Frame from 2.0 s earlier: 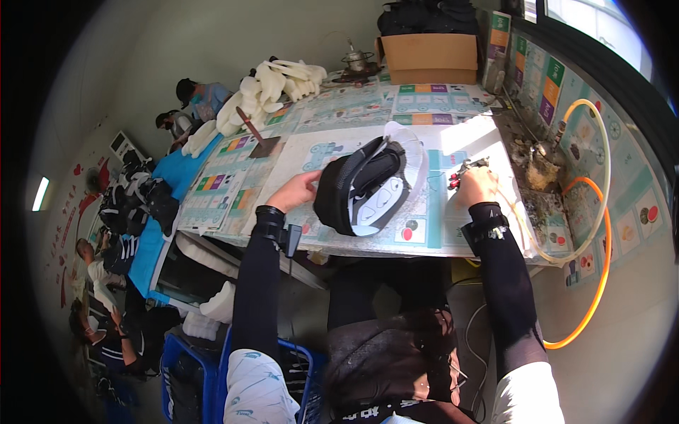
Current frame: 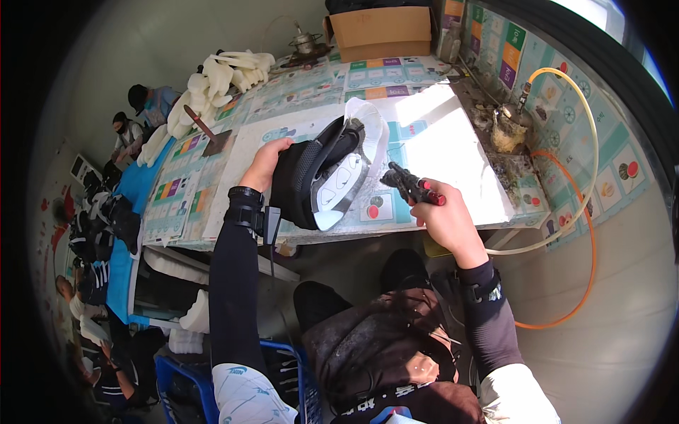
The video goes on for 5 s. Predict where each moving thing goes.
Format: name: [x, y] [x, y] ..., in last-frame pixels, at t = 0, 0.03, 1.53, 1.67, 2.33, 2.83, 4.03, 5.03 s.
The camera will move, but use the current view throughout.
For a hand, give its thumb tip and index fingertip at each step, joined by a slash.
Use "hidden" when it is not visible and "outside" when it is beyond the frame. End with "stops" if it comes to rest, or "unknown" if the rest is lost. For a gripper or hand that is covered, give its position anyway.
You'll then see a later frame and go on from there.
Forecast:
black shoe upper with white edging: [329, 170] [329, 169] [290, 87] [325, 119] [317, 141] [308, 158] [291, 188] [250, 211]
glue spray gun with red knobs: [412, 185] [406, 191] [419, 183] [393, 186] [380, 179] [386, 174] [370, 178] [365, 198]
left hand: [288, 138]/[298, 143] [287, 138]/[297, 143] [259, 119]/[262, 94] [274, 130]/[278, 103] [285, 138]/[293, 122] [283, 146]/[289, 129] [293, 135]/[290, 144] [285, 144]/[283, 154]
right hand: [416, 204]/[411, 195] [413, 208]/[406, 200] [422, 211]/[413, 203] [403, 206]/[402, 196] [400, 186]/[395, 181] [401, 190]/[396, 185] [386, 187]/[382, 180] [376, 215]/[373, 209]

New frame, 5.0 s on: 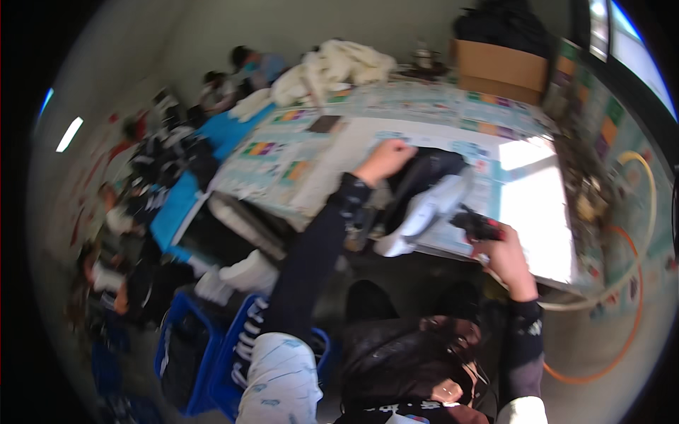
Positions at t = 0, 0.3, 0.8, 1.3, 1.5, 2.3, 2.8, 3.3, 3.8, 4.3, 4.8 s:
black shoe upper with white edging: [426, 198] [402, 215] [381, 215] [377, 218] [383, 237] stops
glue spray gun with red knobs: [476, 225] [515, 216] [546, 209] [544, 209] [544, 215] [537, 219] [527, 230] stops
left hand: [417, 147]/[411, 155] [430, 148]/[421, 153] [417, 146]/[409, 164] [405, 148]/[398, 158] [389, 154]/[387, 159] [354, 259]/[358, 251] [264, 285]/[229, 272] [259, 302]/[298, 302] [290, 335]/[325, 324] [327, 353]/[355, 344] [282, 375]/[342, 373]
right hand: [482, 243]/[479, 237] [514, 238]/[506, 224] [542, 227]/[546, 209] [544, 223]/[549, 209] [543, 226]/[553, 212] [536, 230]/[544, 215] [519, 257]/[524, 230] outside/[350, 244] outside/[354, 420] [437, 423]/outside outside/[373, 412]

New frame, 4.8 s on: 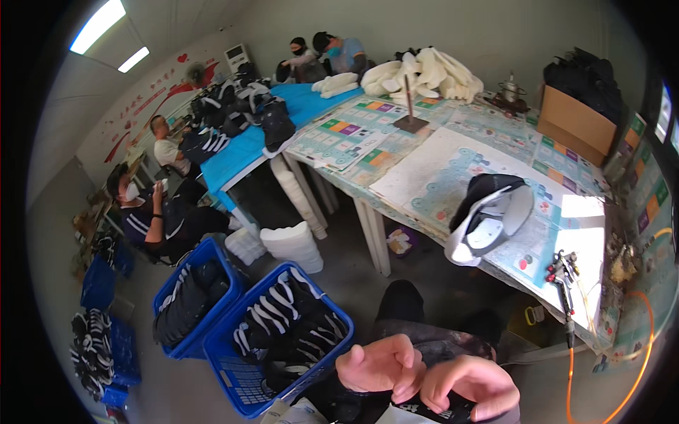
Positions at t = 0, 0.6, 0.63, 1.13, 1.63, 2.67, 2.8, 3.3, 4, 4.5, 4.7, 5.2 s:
black shoe upper with white edging: [490, 216] [490, 216] [490, 216] [490, 216] [490, 216] [490, 216] [490, 216] [563, 201] [532, 212] [527, 209] stops
glue spray gun with red knobs: [562, 270] [562, 270] [562, 270] [562, 270] [562, 270] [571, 276] [560, 271] [570, 250] [553, 235] [559, 242] stops
left hand: [344, 345]/[409, 352] [368, 318]/[393, 309] [368, 321]/[393, 312] [225, 274]/[223, 248] [367, 263]/[387, 286] [514, 205]/[510, 203] [489, 215]/[482, 207] [524, 178]/[518, 175] [512, 194]/[505, 181] [467, 178]/[494, 183] [445, 184]/[489, 187] [473, 175]/[473, 185]
right hand: [473, 410]/[440, 390] [498, 388]/[483, 399] [500, 397]/[482, 410] [584, 382]/[515, 206] [494, 299]/[430, 349] [567, 287]/[572, 270] [552, 267]/[556, 264] [564, 272]/[562, 256] [553, 251]/[547, 251] stops

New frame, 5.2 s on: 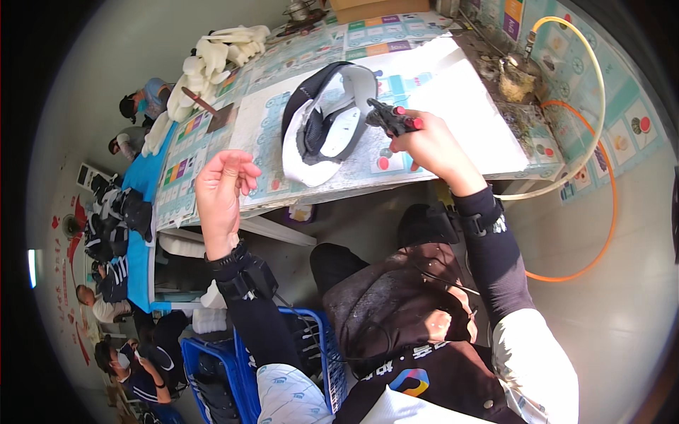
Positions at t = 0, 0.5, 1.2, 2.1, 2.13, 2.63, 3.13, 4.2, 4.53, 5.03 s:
black shoe upper with white edging: [327, 120] [334, 118] [334, 119] [332, 124] [329, 124] [338, 117] [267, 98] [312, 47] [300, 79] [353, 100]
glue spray gun with red knobs: [393, 119] [391, 116] [374, 145] [385, 156] [384, 157] [465, 131] [473, 129] [379, 137] [391, 134] [452, 116]
left hand: [237, 152]/[251, 155] [314, 131]/[302, 127] [313, 135]/[303, 127] [292, 116]/[296, 98] [292, 116]/[298, 98] [290, 108]/[289, 102] [221, 74]/[214, 86] [355, 76]/[356, 72] [308, 58]/[319, 54] [389, 69]/[388, 67]
right hand: [403, 139]/[397, 131] [401, 134]/[400, 134] [387, 156]/[389, 154] [396, 173]/[395, 170] [395, 177]/[393, 172] [469, 157]/[456, 140] [483, 158]/[465, 138] [395, 143]/[391, 136] [403, 149]/[401, 141] [469, 129]/[458, 116]

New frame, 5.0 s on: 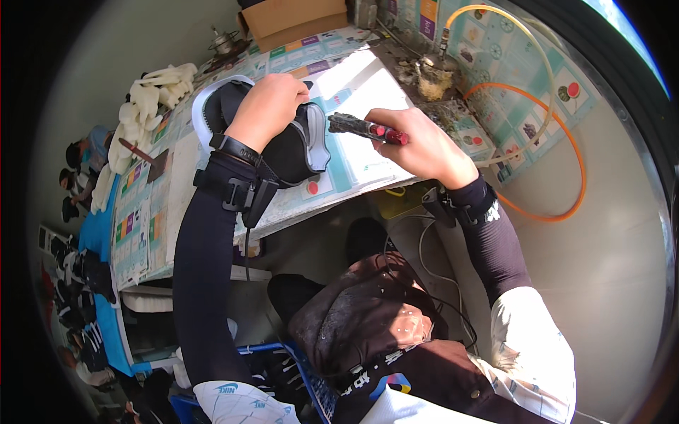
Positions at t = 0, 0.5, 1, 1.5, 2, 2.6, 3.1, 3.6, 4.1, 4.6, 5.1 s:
black shoe upper with white edging: [271, 132] [275, 128] [229, 86] [234, 111] [222, 159] [225, 185] [228, 192] [228, 193] [230, 194] [226, 193] [215, 156]
glue spray gun with red knobs: [366, 128] [365, 145] [354, 130] [326, 142] [316, 158] [312, 171] [311, 174] [309, 176] [305, 191] [305, 177] [308, 157]
left hand: [301, 95]/[300, 93] [311, 95]/[309, 89] [275, 95]/[284, 85] [281, 111]/[283, 100] [256, 170]/[246, 142] [263, 206]/[250, 184] [269, 217]/[255, 197] [271, 218]/[255, 199] [272, 218]/[256, 199] [271, 215]/[252, 195] [258, 148]/[248, 127]
right hand: [383, 138]/[371, 128] [387, 153]/[375, 145] [367, 143]/[358, 133] [343, 149]/[337, 147] [334, 168]/[328, 158] [325, 178]/[323, 168] [328, 187]/[323, 180] [326, 189]/[320, 177] [326, 199]/[326, 196] [324, 183]/[324, 185] [328, 164]/[320, 159]

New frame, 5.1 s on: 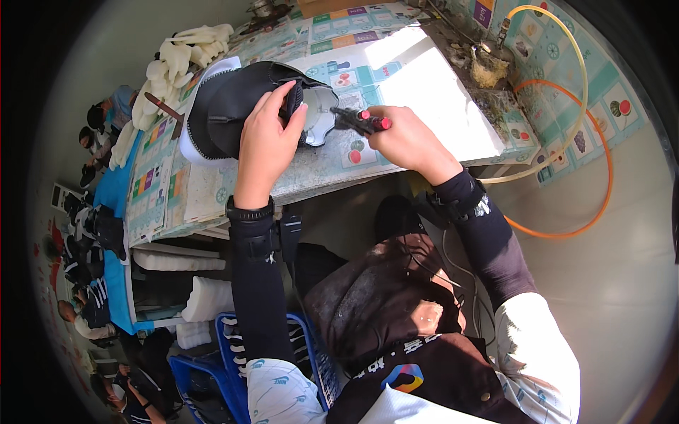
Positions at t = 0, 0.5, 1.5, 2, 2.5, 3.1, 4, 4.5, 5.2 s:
black shoe upper with white edging: [255, 109] [254, 98] [248, 128] [267, 176] [266, 215] [255, 181] [289, 126] [289, 127] [285, 111]
glue spray gun with red knobs: [360, 121] [363, 118] [400, 86] [422, 100] [422, 100] [422, 100] [390, 130] [392, 172] [414, 172]
left hand: [303, 106]/[295, 82] [309, 87]/[296, 68] [205, 134]/[204, 123] [197, 217]/[190, 195] [197, 257]/[192, 224] [184, 225]/[193, 205] [244, 91]/[253, 100] [244, 92]/[253, 102] [248, 67]/[249, 81]
right hand: [378, 132]/[368, 126] [383, 124]/[376, 114] [408, 103]/[411, 91] [326, 137]/[328, 128] [292, 149]/[303, 148] [321, 192]/[323, 138] [387, 149]/[387, 145] [390, 186]/[390, 176] [400, 195]/[401, 182]

